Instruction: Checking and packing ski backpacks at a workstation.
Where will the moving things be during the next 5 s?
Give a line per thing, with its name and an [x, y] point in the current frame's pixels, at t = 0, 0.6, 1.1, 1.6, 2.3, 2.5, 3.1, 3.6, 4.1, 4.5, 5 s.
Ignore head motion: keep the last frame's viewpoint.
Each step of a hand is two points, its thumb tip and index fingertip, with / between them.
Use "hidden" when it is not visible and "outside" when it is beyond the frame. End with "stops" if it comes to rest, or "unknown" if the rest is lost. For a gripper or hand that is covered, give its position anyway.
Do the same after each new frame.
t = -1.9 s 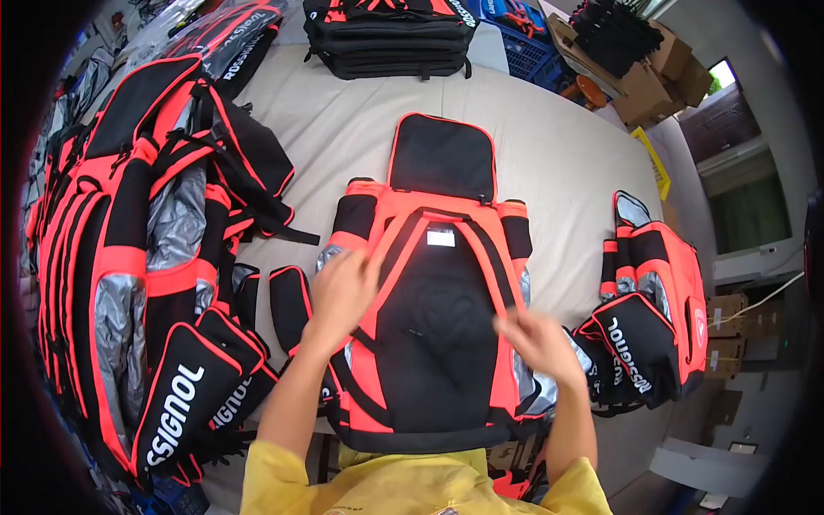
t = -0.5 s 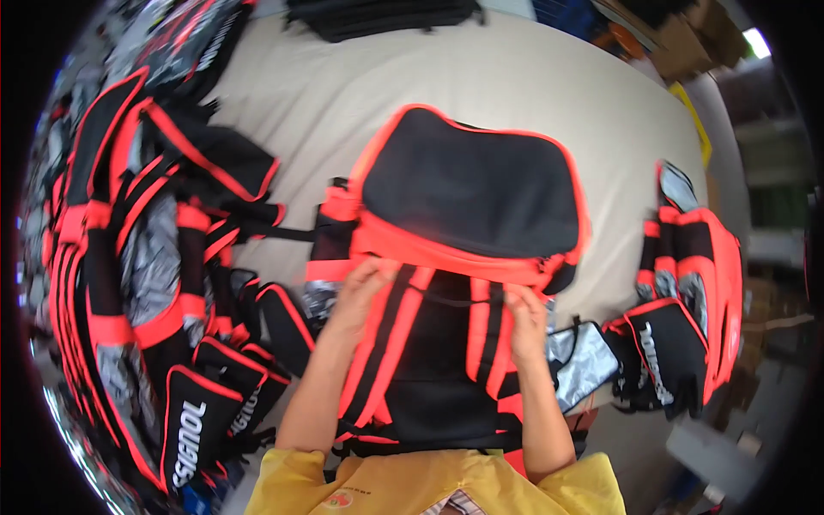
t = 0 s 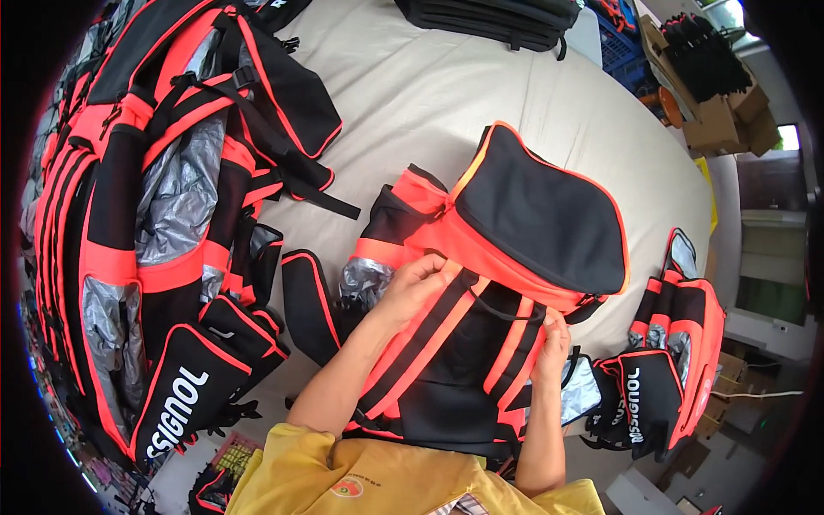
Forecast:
black and neon-orange ski backpack: [463, 315] [464, 309] [442, 339] [428, 344] [466, 333] [463, 325] [480, 321] [476, 318] [466, 323] [474, 327] [466, 329]
left hand: [448, 276]/[454, 277] [446, 428]/[450, 388] [382, 379]/[380, 354] [363, 482]/[347, 473] [374, 439]/[351, 428] [368, 412]/[357, 410] [426, 350]/[441, 326] [405, 356]/[414, 332] [401, 411]/[381, 404] [368, 460]/[339, 458] [344, 370]/[303, 339]
right hand: [548, 316]/[538, 308] [550, 363]/[558, 351] [415, 373]/[414, 354] [402, 369]/[393, 355] [448, 446]/[471, 433] [444, 435]/[464, 428] [449, 435]/[462, 424] [441, 428]/[458, 421] [430, 417]/[448, 410] [426, 408]/[445, 406] [409, 415]/[421, 414]

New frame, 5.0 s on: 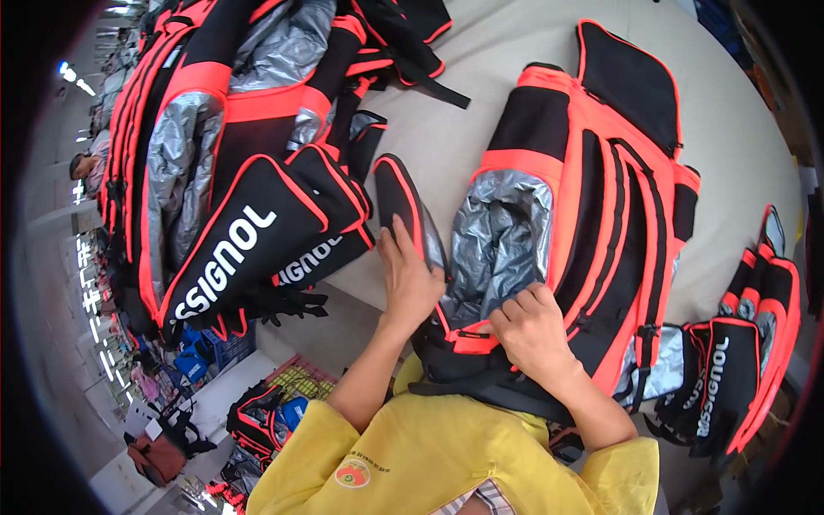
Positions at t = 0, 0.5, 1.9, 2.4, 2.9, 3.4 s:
black and neon-orange ski backpack: [573, 238] [564, 223] [576, 217] [573, 231] [566, 229] [553, 234]
left hand: [431, 265]/[393, 223] [366, 264]/[379, 254] [419, 284]/[431, 246] [426, 289]/[435, 256] [486, 358]/[504, 345] [393, 241]/[359, 216]
right hand: [494, 323]/[509, 325] [475, 311]/[489, 307] [476, 306]/[489, 297] [479, 302]/[493, 290] [501, 297]/[501, 271] [507, 312]/[528, 273]

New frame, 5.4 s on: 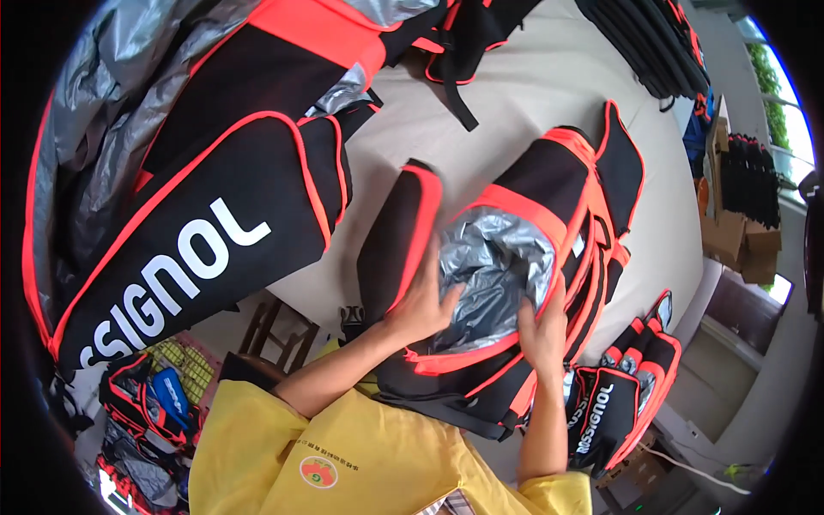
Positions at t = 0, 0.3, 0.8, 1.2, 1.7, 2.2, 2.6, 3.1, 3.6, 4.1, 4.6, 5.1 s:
black and neon-orange ski backpack: [534, 264] [534, 262] [540, 259] [547, 268] [523, 270] [516, 275] [522, 311] [519, 331] [525, 352] [527, 322] [479, 308] [500, 293]
left hand: [465, 296]/[451, 252] [467, 320]/[479, 282] [477, 285]/[490, 257] [472, 257]/[473, 221] [457, 237]/[484, 215] [457, 237]/[482, 214] [411, 293]/[428, 273] [370, 352]/[378, 328] [442, 401]/[441, 382] [425, 376]/[453, 366] [545, 297]/[544, 273] [513, 217]/[529, 195]
right hand: [522, 298]/[555, 265] [518, 299]/[546, 270] [514, 292]/[542, 261] [522, 303]/[563, 282] [488, 288]/[497, 269] [491, 284]/[500, 268] [517, 343]/[533, 326] [470, 396]/[489, 389] [467, 394]/[488, 390] [462, 394]/[484, 388] [441, 401]/[448, 405] [588, 255]/[593, 263]

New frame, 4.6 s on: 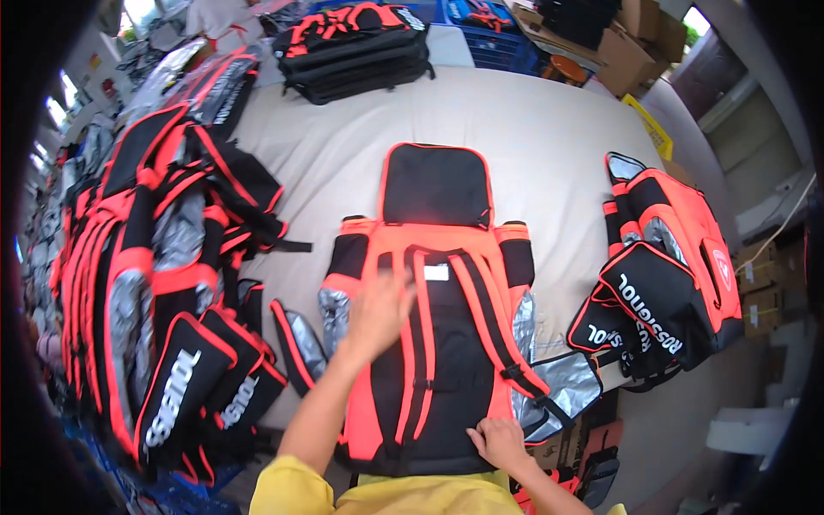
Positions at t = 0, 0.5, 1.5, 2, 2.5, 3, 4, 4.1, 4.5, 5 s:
left hand: [414, 291]/[406, 278] [391, 265]/[387, 242] [391, 270]/[387, 249] [389, 268]/[386, 246] [395, 268]/[385, 242] [394, 266]/[385, 239] [397, 270]/[389, 246] unknown
right hand: [472, 431]/[484, 430] [471, 225]/[488, 224] [516, 196]/[509, 199] [481, 187]/[480, 197] [503, 303]/[492, 302] [494, 312]/[491, 313] [496, 311]/[496, 314] [497, 311]/[495, 311] [500, 307]/[493, 290] [502, 297]/[489, 287]

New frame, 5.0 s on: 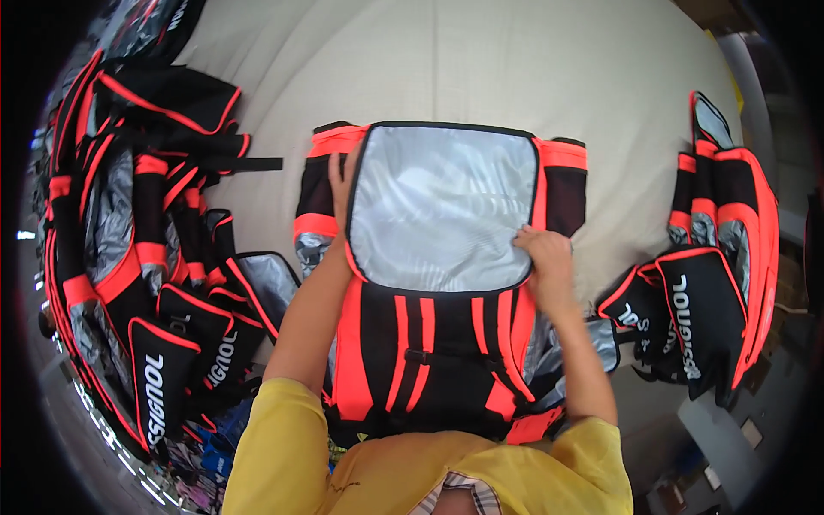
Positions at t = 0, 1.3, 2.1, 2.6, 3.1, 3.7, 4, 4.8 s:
black and neon-orange ski backpack: [438, 283] [454, 282] [450, 274] [443, 263] stops
thread snips on an orange cord: hidden hidden hidden [642, 355] [420, 135] stops
left hand: [401, 187]/[387, 152] [381, 163]/[386, 141] [369, 164]/[373, 142] [401, 182]/[391, 145] [408, 169]/[399, 135] stops
right hand: [541, 255]/[527, 240] [596, 379]/[600, 378] [603, 333]/[606, 324] [635, 359]/[644, 357] [422, 141]/[433, 134] [418, 147]/[429, 145] stops

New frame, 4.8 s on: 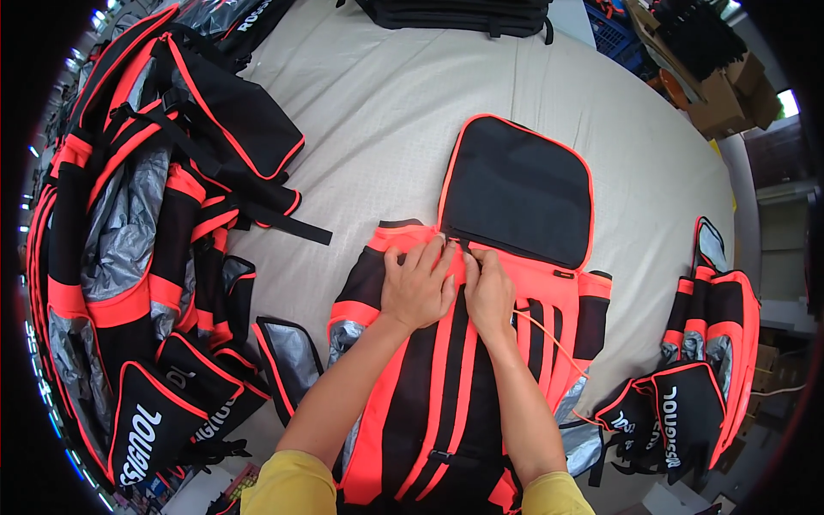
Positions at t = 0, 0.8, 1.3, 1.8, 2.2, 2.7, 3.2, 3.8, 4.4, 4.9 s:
black and neon-orange ski backpack: [463, 364] [463, 364] [463, 364] [463, 364] [463, 364] [464, 375] [466, 384] [465, 359] [461, 362] [467, 369]
thread snips on an orange cord: [467, 251] [557, 307] outside [588, 429] [555, 448] hidden hidden hidden [599, 436] [572, 405]
right hand: [470, 257]/[478, 256] [557, 320]/[560, 311] outside [583, 432]/[596, 423] [555, 458]/[563, 447] [531, 479]/[559, 462] [539, 478]/[569, 459] [557, 390]/[529, 378] [587, 436]/[594, 432] [569, 410]/[582, 389]

